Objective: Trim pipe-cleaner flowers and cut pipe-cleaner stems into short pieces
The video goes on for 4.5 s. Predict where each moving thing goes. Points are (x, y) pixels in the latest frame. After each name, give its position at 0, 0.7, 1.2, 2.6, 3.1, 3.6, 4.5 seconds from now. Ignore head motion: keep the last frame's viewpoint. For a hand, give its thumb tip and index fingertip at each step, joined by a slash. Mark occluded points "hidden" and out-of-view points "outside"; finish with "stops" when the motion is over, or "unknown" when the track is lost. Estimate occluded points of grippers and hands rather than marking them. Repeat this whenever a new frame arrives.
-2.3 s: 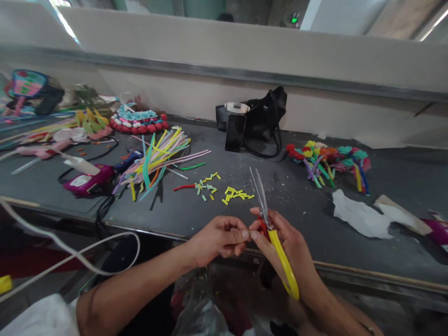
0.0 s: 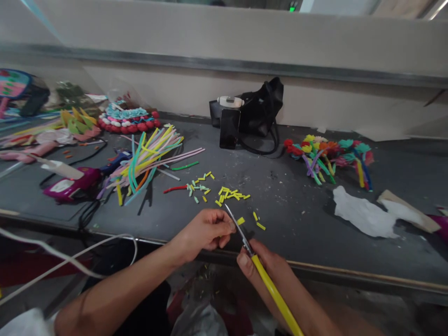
scissors with yellow and red handles: (250, 251) (245, 228) (255, 224) (257, 238) (247, 253) (248, 253) (246, 237)
short bunch of yellow pipe-cleaner stems: (239, 221) hidden hidden (229, 219) (239, 223) (240, 223) (232, 218)
left hand: (239, 226)/(231, 232) (231, 210)/(225, 216) (243, 246)/(236, 238) (225, 224)/(221, 229) (232, 228)/(230, 231) (233, 228)/(230, 230) (233, 219)/(229, 224)
right hand: (238, 253)/(242, 264) (234, 229)/(246, 248) (236, 235)/(236, 228) (248, 239)/(242, 237) (235, 255)/(234, 254) (237, 253)/(237, 260) (239, 236)/(239, 253)

